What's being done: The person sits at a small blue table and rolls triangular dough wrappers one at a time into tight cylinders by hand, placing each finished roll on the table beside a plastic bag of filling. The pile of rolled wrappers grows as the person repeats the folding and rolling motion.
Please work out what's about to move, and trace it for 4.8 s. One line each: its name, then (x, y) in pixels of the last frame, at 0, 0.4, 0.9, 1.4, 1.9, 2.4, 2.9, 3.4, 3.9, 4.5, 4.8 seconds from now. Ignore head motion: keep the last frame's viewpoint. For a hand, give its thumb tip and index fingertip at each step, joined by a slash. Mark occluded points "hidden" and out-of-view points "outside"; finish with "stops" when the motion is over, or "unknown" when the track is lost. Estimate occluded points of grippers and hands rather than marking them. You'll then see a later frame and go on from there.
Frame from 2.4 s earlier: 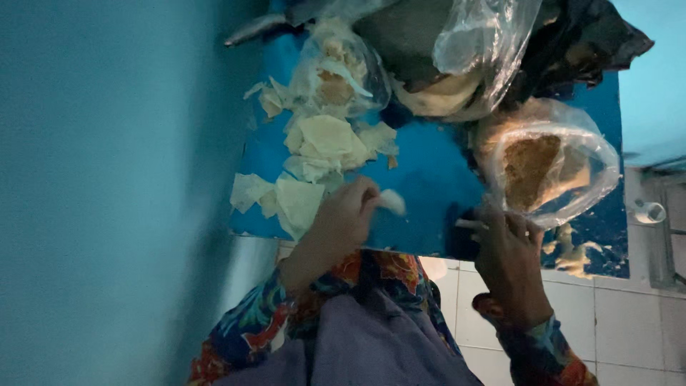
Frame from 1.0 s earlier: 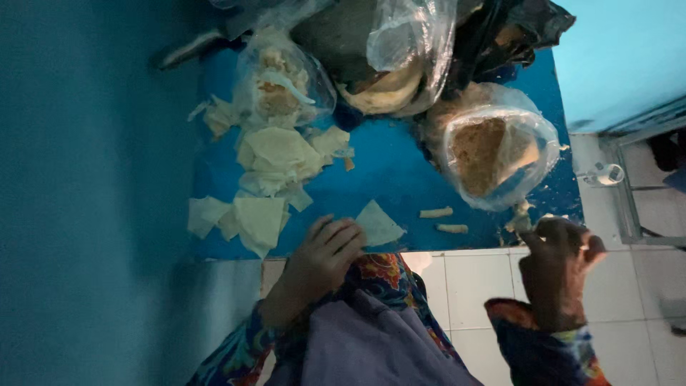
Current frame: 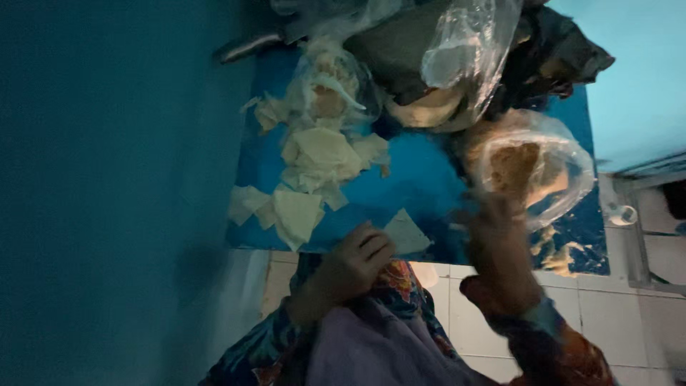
triangular dough wrapper: (404, 234) (404, 234) (404, 234) (402, 229) (405, 233) (406, 233) (407, 233) (404, 223) (404, 222) (404, 220) (404, 226)
left hand: (387, 259)/(391, 246) (383, 257)/(391, 246) (383, 242)/(373, 236) (383, 243)/(375, 241) (391, 244)/(385, 242) (382, 264)/(397, 243) (387, 264)/(403, 240) (391, 246)/(395, 235) (393, 245)/(397, 229) (390, 241)/(391, 228) (388, 248)/(388, 233)
right hand: (476, 263)/(457, 218) (496, 190)/(498, 170) (491, 195)/(503, 176) (433, 254)/(415, 231) (435, 262)/(429, 216) (440, 268)/(430, 221) (433, 248)/(433, 227) (434, 263)/(411, 218) (418, 279)/(413, 213) (424, 236)/(413, 210) (424, 239)/(422, 224)

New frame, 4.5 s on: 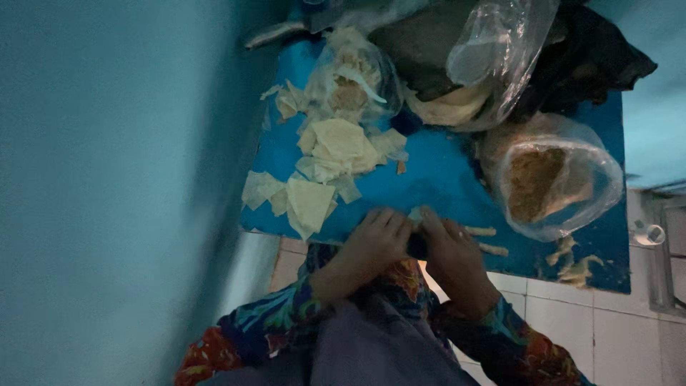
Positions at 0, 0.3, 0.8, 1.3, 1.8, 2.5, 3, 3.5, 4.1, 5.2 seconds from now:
triangular dough wrapper: (416, 219) (415, 226) (416, 219) (464, 217) (469, 220) stops
triangular dough wrapper: hidden hidden hidden hidden hidden (408, 214) (443, 213) (423, 226) (418, 235) (418, 235)
small stack of dough wrappers: (311, 206) (311, 206) (311, 206) (316, 206) (377, 215) (405, 216) (396, 215) (340, 199) stops
left hand: (400, 240)/(403, 226) (397, 246)/(399, 231) (381, 218)/(371, 188) (305, 195)/(299, 185) (364, 208)/(362, 198) (391, 231)/(389, 212) (381, 207)/(378, 196) (401, 249)/(403, 231) (390, 262)/(400, 244) (397, 259)/(406, 243)
right hand: (436, 237)/(426, 210) (435, 240)/(434, 225) (435, 238)/(427, 195) (480, 228)/(472, 210) (390, 235)/(411, 172) (420, 229)/(420, 209) (459, 214)/(472, 180) (454, 229)/(448, 205) (576, 282)/(566, 247) (438, 233)/(426, 205)

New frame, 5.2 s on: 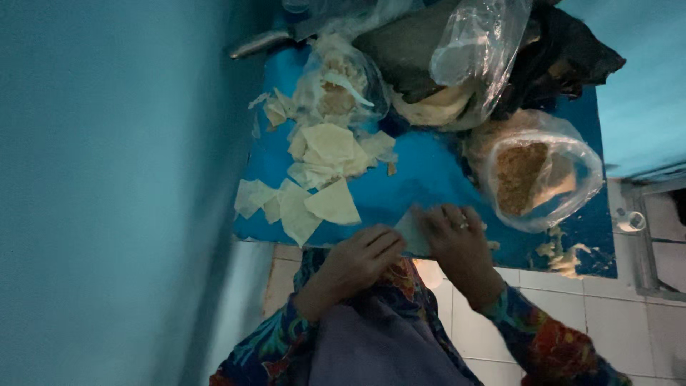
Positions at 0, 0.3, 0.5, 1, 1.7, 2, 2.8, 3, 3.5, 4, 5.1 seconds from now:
triangular dough wrapper: (411, 234) (411, 234) (411, 234) (411, 234) (411, 234) (411, 234) (413, 233) (414, 233) (410, 226) (411, 220) (408, 219)
left hand: (392, 259)/(401, 243) (390, 257)/(401, 241) (391, 257)/(398, 243) (387, 257)/(397, 242) (390, 239)/(381, 228) (393, 239)/(385, 235) (396, 247)/(398, 235) (394, 258)/(410, 235) (390, 271)/(405, 243) (397, 239)/(403, 231) (387, 234)/(392, 226)
right hand: (431, 231)/(418, 204) (443, 257)/(416, 235) (494, 232)/(478, 214) (493, 190)/(497, 175) (504, 183)/(521, 165) (410, 235)/(416, 226) (437, 273)/(437, 220) (439, 249)/(436, 214) (430, 263)/(416, 233) (431, 266)/(409, 219) (430, 239)/(418, 211)

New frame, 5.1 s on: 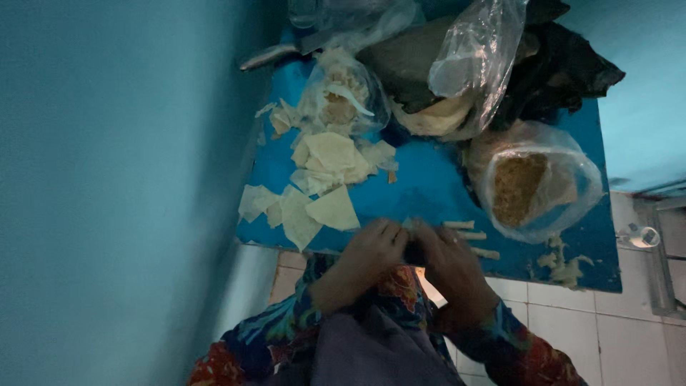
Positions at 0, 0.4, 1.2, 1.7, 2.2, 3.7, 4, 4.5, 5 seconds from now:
triangular dough wrapper: (408, 227) (411, 228) (458, 226) stops
triangular dough wrapper: hidden hidden hidden (377, 213) (402, 216) (405, 246) stops
left hand: (388, 243)/(393, 235) (394, 252)/(395, 232) (338, 194)/(332, 194) (369, 203)/(367, 190) (392, 220)/(397, 207) (386, 264)/(393, 251) (386, 268)/(390, 252) (381, 265)/(386, 252) (380, 268)/(388, 257)
right hand: (431, 248)/(418, 220) (428, 256)/(422, 217) (483, 242)/(485, 219) (382, 239)/(390, 213) (414, 225)/(427, 192) (422, 246)/(401, 220) (431, 247)/(420, 217) (562, 272)/(551, 247) (497, 251)/(482, 242)

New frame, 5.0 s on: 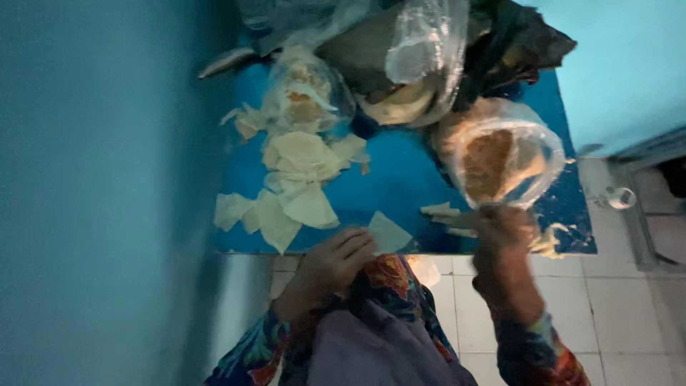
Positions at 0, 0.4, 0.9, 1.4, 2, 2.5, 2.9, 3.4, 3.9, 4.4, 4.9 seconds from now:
right hand: (477, 229)/(462, 222) (408, 229)/(384, 207) (411, 222)/(393, 202) (429, 249)/(402, 242) (493, 174)/(495, 156) (473, 176)/(480, 159) (482, 189)/(484, 170) (452, 200)/(455, 187) (419, 249)/(399, 235) (423, 243)/(415, 220) (431, 281)/(397, 239)

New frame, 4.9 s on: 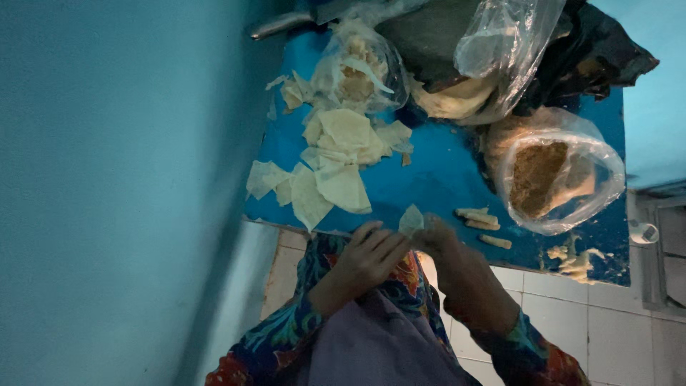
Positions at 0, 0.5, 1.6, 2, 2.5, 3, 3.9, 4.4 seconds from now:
triangular dough wrapper: (412, 224) (410, 218) (410, 213) (411, 220) (410, 207) (424, 216) (453, 213) (470, 211)
small stack of dough wrappers: (344, 189) (344, 189) (344, 189) (344, 189) (350, 188) (365, 195) (371, 201) (344, 191)
triangular dough wrapper: hidden hidden hidden hidden hidden hidden (395, 187) (416, 220)
left hand: (398, 251)/(409, 238) (402, 244)/(407, 228) (396, 228)/(394, 221) (400, 227)/(403, 204) (354, 199)/(347, 201) (354, 195)/(351, 195) (362, 198)/(366, 184) (380, 230)/(388, 213)
right hand: (448, 284)/(421, 236) (420, 239)/(413, 213) (425, 227)/(424, 206) (418, 244)/(417, 207) (439, 225)/(440, 192) (433, 222)/(427, 202) (423, 174)/(435, 129) (464, 244)/(443, 222)

